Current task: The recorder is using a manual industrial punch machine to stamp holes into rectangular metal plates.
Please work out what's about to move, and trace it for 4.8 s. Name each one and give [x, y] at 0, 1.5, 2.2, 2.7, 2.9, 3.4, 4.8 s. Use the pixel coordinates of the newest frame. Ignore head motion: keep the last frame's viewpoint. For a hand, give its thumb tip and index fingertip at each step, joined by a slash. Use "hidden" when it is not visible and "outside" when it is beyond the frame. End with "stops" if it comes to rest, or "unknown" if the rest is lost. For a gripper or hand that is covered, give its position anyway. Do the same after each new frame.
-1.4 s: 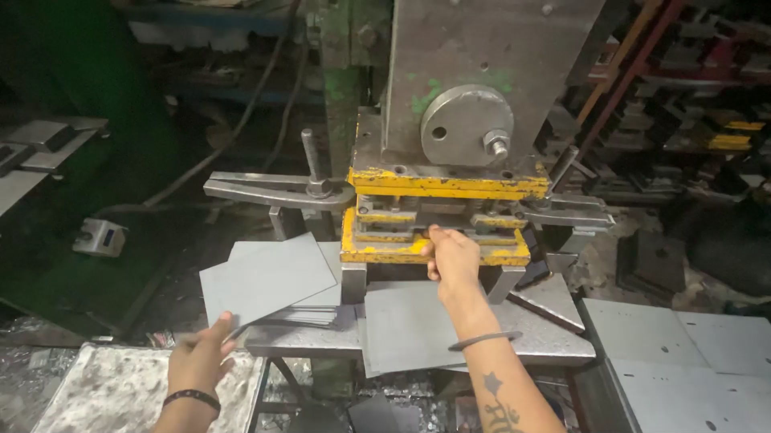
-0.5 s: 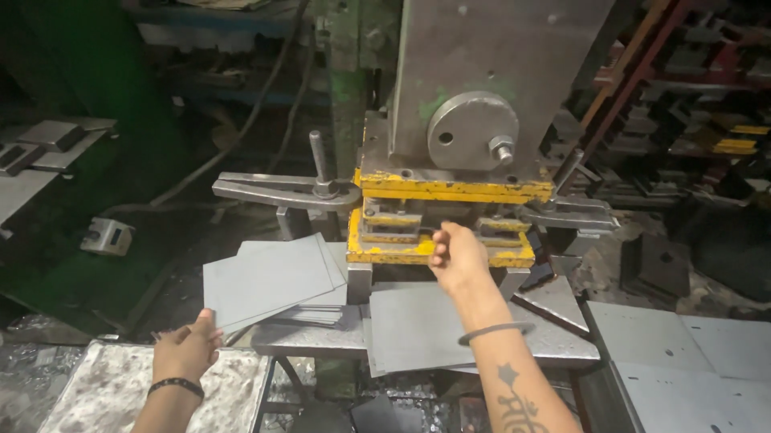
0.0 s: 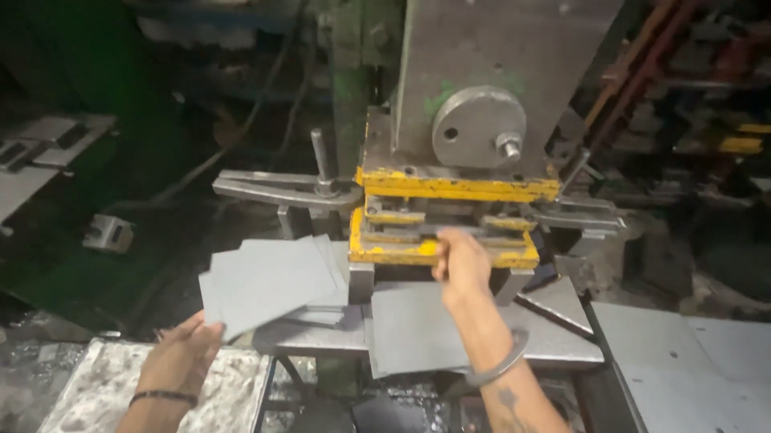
grey metal plate: [443, 233] [430, 330] [430, 330] [430, 330] [430, 330] hidden hidden
grey metal plate: [272, 284] [444, 233] [445, 230] [445, 231] [447, 236] [449, 327] [431, 331]
grey metal plate: hidden [258, 283] [268, 286] [270, 288] [267, 287] [266, 272] [448, 235]
left hand: [209, 320]/[212, 311] [304, 269]/[311, 269] [215, 307]/[208, 322] [216, 307]/[208, 316] [215, 307]/[205, 315] [179, 296]/[196, 298] [222, 301]/[192, 297]
right hand: [447, 232]/[444, 236] [437, 231]/[434, 239] [444, 229]/[436, 239] [443, 227]/[444, 227] [440, 236]/[440, 240] [454, 364]/[453, 376] [449, 230]/[443, 239]

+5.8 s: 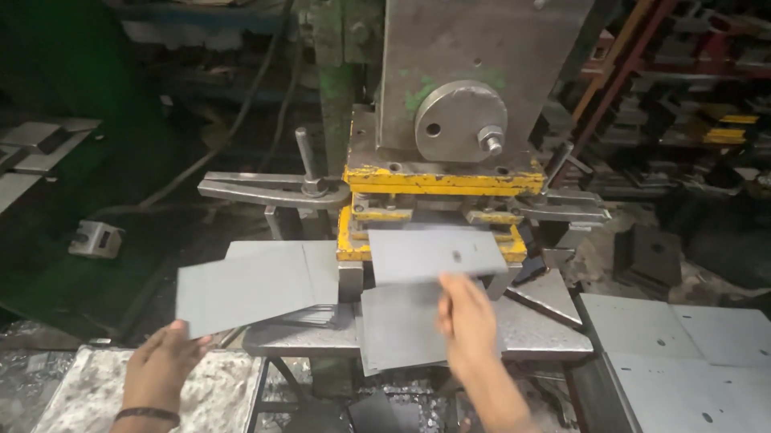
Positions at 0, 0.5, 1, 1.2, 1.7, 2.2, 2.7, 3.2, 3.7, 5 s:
grey metal plate: [436, 254] [422, 330] [422, 330] [422, 330] [422, 330] [422, 330] hidden hidden hidden hidden
grey metal plate: [246, 292] [424, 273] [435, 229] [431, 229] [436, 228] [436, 228] [442, 306] [422, 332] stops
grey metal plate: hidden [277, 273] [277, 273] [277, 273] [277, 273] [277, 279] [248, 285] [400, 273] [446, 259] [437, 223]
grey metal plate: hidden hidden hidden hidden hidden hidden hidden [270, 274] [270, 274] [256, 282]
left hand: [178, 324]/[191, 327] [343, 290]/[358, 291] [315, 272]/[327, 271] [276, 275]/[283, 272] [216, 298]/[208, 302] [210, 299]/[208, 306] [173, 315]/[180, 314] [313, 299]/[323, 297] [380, 282]/[384, 283] [201, 300]/[195, 306]
right hand: [447, 278]/[443, 286] [437, 339]/[425, 334] [426, 229]/[424, 232] [432, 228]/[429, 231] [435, 228]/[431, 237] [439, 214]/[440, 219] [449, 346]/[448, 364] [418, 352]/[411, 333] [457, 288]/[445, 292] [433, 225]/[426, 234]

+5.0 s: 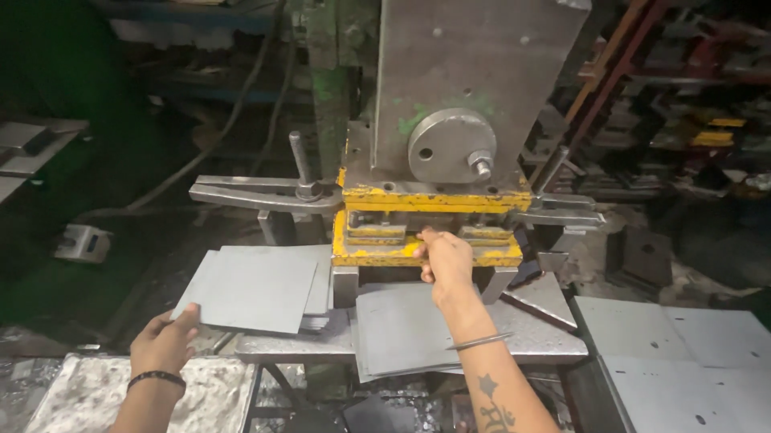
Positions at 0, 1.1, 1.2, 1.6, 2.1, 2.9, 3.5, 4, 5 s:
grey metal plate: [429, 229] [435, 273] [438, 305] [414, 340] [414, 340] [414, 340] [414, 340] hidden hidden
grey metal plate: [251, 289] [231, 298] [230, 288] [427, 285] [433, 238] [430, 231] [427, 242] [431, 334] hidden
left hand: [195, 308]/[188, 314] [153, 334]/[167, 334] [151, 332]/[168, 329] [344, 302]/[358, 302] [309, 276]/[319, 274] [224, 301]/[200, 307] [224, 302]/[197, 309] [325, 304]/[322, 289] [416, 342]/[389, 333]
right hand: [427, 230]/[419, 238] [443, 312]/[443, 323] [446, 349]/[443, 358] [425, 351]/[414, 339] [424, 236]/[423, 242] [430, 234]/[423, 242] [430, 249]/[429, 255] [442, 365]/[438, 388] [449, 360]/[443, 353]

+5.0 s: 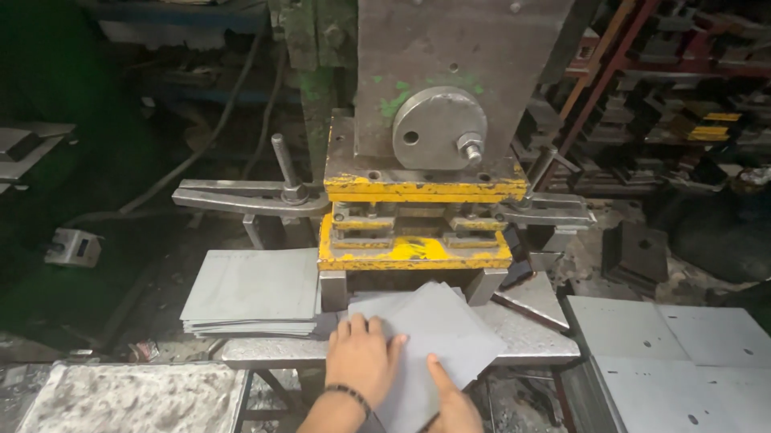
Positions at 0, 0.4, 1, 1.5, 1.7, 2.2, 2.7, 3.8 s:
stack of punched metal plates: [431, 351] [437, 360] [449, 375] [443, 372] [456, 353] [414, 319] [408, 280] [408, 309]
left hand: [405, 339]/[378, 331] [393, 391]/[373, 371] [405, 414]/[408, 397] [429, 411]/[423, 382] [432, 408]/[421, 357] [405, 352]/[382, 293] [396, 331]/[371, 271] [401, 343]/[377, 280]
right hand: [438, 357]/[433, 350] [453, 364]/[462, 367] [463, 371]/[469, 381] [452, 377]/[460, 371] [459, 374]/[468, 352] [429, 353]/[431, 335] [414, 327]/[424, 289] [411, 341]/[425, 298]

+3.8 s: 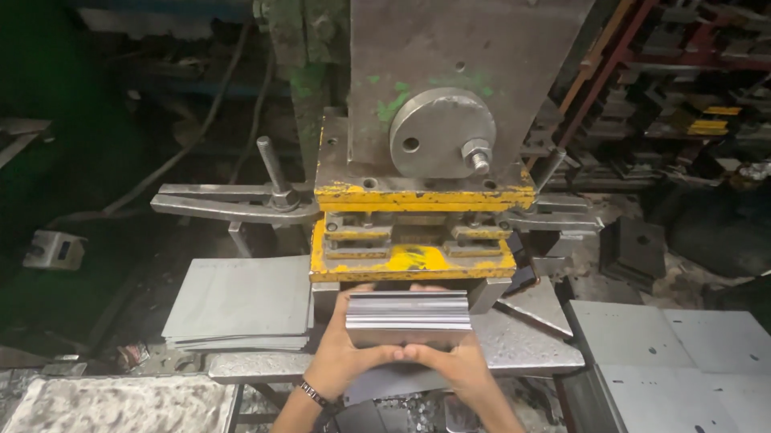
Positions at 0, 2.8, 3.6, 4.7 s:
stack of punched metal plates: [407, 318] [641, 395] stops
stack of punched metal plates: [392, 382] [392, 382] [421, 361] [420, 332]
left hand: [400, 356]/[375, 289] [349, 341]/[351, 333] [395, 331]/[374, 323] [407, 361]/[387, 306]
right hand: [410, 352]/[424, 306] [405, 415]/[396, 418] [421, 354]/[402, 347] [418, 359]/[424, 334]

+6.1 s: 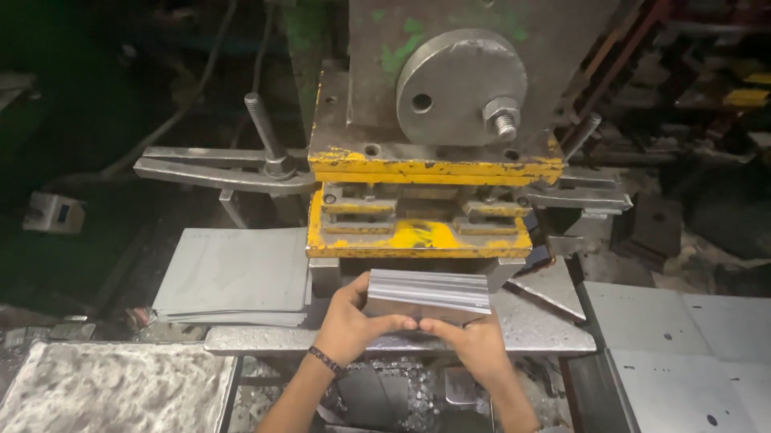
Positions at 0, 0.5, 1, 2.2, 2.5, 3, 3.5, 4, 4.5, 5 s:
stack of punched metal plates: [428, 301] [428, 289] [394, 317] outside outside outside outside outside outside outside
left hand: [412, 325]/[400, 280] [406, 324]/[387, 275] [367, 363]/[353, 319] [595, 396]/[583, 355] [599, 410]/[578, 361] [565, 415]/[542, 423] [594, 412]/[606, 426] [621, 421]/[613, 387] [618, 414]/[603, 402] [602, 373]/[585, 333]
right hand: [428, 324]/[431, 304] [424, 323]/[431, 294] [406, 361]/[419, 323] outside [645, 430]/[630, 428] [710, 413]/[722, 422] [707, 405]/[703, 429] outside outside outside

